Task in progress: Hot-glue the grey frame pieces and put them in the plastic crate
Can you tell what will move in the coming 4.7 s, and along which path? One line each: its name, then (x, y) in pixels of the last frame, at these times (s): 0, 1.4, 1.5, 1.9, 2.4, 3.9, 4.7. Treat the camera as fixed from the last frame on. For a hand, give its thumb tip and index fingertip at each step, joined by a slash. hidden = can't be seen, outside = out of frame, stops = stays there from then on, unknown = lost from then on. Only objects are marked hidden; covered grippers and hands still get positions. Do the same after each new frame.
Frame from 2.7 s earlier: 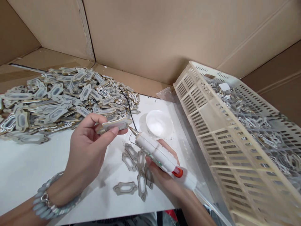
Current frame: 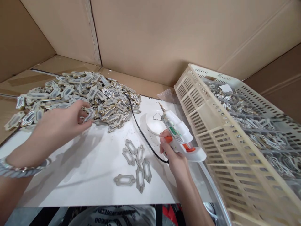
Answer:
white hot glue gun: (178, 130) (178, 129) (179, 129) (178, 130) (180, 133) (147, 155) (146, 155)
grey frame piece: (128, 156) (128, 156) (128, 156) (127, 154) (123, 140) (113, 125) (114, 126)
left hand: (93, 118)/(86, 109) (120, 157)/(129, 151) (121, 160)/(131, 153) (125, 155)/(125, 156) (125, 141)/(128, 138) (114, 131)/(115, 133) (114, 133)/(118, 133)
right hand: (160, 137)/(160, 141) (161, 137)/(161, 139) (161, 137)/(162, 138) (161, 138)/(161, 139) (159, 140)/(159, 143) (146, 151)/(140, 151) (148, 149)/(141, 152)

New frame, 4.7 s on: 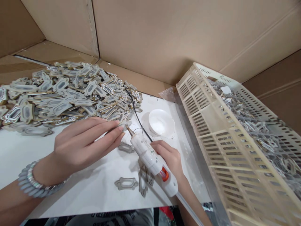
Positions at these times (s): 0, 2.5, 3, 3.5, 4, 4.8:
white hot glue gun: (150, 158) (166, 164) (155, 162) (155, 162) (155, 162) (157, 155)
grey frame piece: (118, 128) hidden (114, 131) (115, 133) (115, 133) (111, 129)
right hand: (152, 152)/(145, 155) (150, 163)/(150, 160) (147, 159)/(144, 160) (150, 157)/(146, 161) (151, 158)/(147, 162) (151, 154)/(152, 159)

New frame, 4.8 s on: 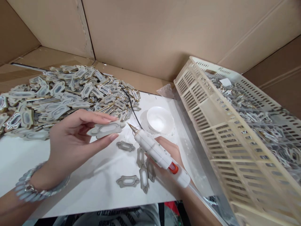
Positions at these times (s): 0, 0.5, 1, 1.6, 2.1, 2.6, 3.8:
white hot glue gun: (156, 152) (166, 143) (168, 142) (163, 145) (152, 151) stops
grey frame piece: (106, 129) (109, 112) hidden hidden hidden hidden hidden
grey frame piece: (126, 146) (126, 146) (126, 146) (120, 126) (117, 125) (117, 127) (117, 125)
left hand: (116, 131)/(108, 125) (113, 112)/(108, 106) (118, 124)/(117, 115) (118, 128)/(117, 123) (120, 127)/(114, 127) (119, 128)/(114, 130) (117, 129)/(118, 132)
right hand: (150, 151)/(151, 156) (154, 146)/(158, 151) (156, 146)/(164, 154) (154, 147)/(158, 152) (153, 154)/(150, 155) (153, 154)/(149, 155) (154, 152)/(151, 155)

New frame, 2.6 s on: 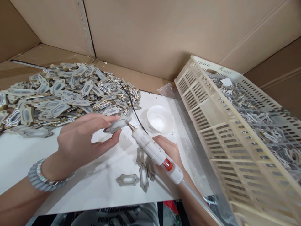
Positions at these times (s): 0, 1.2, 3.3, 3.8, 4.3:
white hot glue gun: (152, 149) (153, 148) (174, 149) (159, 155) (154, 155)
grey frame piece: (117, 126) (117, 123) (112, 120) (111, 129) (113, 131)
left hand: (119, 126)/(114, 129) (117, 128)/(118, 130) (122, 127)/(119, 118) (118, 131)/(114, 124) (120, 134)/(116, 128)
right hand: (153, 153)/(149, 154) (153, 151)/(151, 154) (148, 156)/(153, 156) (146, 156)/(149, 158) (145, 157)/(146, 158)

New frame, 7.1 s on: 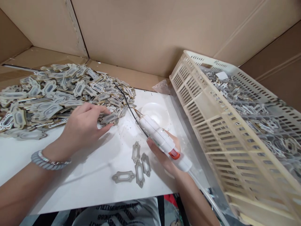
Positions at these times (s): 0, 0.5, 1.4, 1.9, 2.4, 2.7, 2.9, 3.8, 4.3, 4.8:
white hot glue gun: (160, 137) (161, 136) (151, 144) (146, 144) (145, 144) (145, 143) (145, 143) (159, 136) (160, 141) (163, 147)
grey frame piece: (136, 151) (136, 151) (112, 118) (110, 119) (109, 119) (109, 118) (109, 119) (127, 143) (132, 151) (128, 159)
left hand: (111, 119)/(108, 112) (129, 157)/(146, 149) (110, 125)/(112, 124) (109, 126)/(113, 126) (111, 126)/(112, 125) (111, 125)/(112, 126) (110, 125)/(111, 126) (124, 146)/(125, 141) (133, 143)/(131, 145) (127, 155)/(133, 155)
right hand: (149, 142)/(154, 147) (148, 141)/(151, 143) (147, 146)/(148, 150) (148, 149)/(147, 152) (148, 148)/(147, 151) (148, 147)/(148, 151) (148, 147)/(148, 151) (138, 146)/(146, 145) (137, 153)/(141, 146) (137, 156)/(145, 155)

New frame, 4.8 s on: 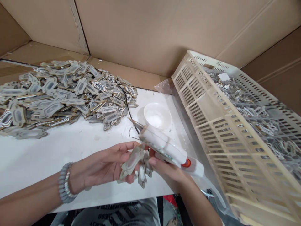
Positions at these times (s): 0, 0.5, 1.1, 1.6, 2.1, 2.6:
white hot glue gun: (166, 148) (158, 149) (151, 148) (150, 149) (150, 148) (152, 145)
grey frame piece: (133, 161) (109, 123) (108, 127) stops
left hand: (132, 157)/(137, 156) (116, 127)/(107, 119) (114, 131)/(107, 124) (114, 131)/(108, 125) (114, 130)/(106, 123) (115, 134)/(107, 125)
right hand: (141, 157)/(148, 155) (145, 151)/(150, 155) (146, 151)/(146, 155) (148, 152)/(149, 155) (147, 152)/(147, 154) (145, 147)/(151, 153)

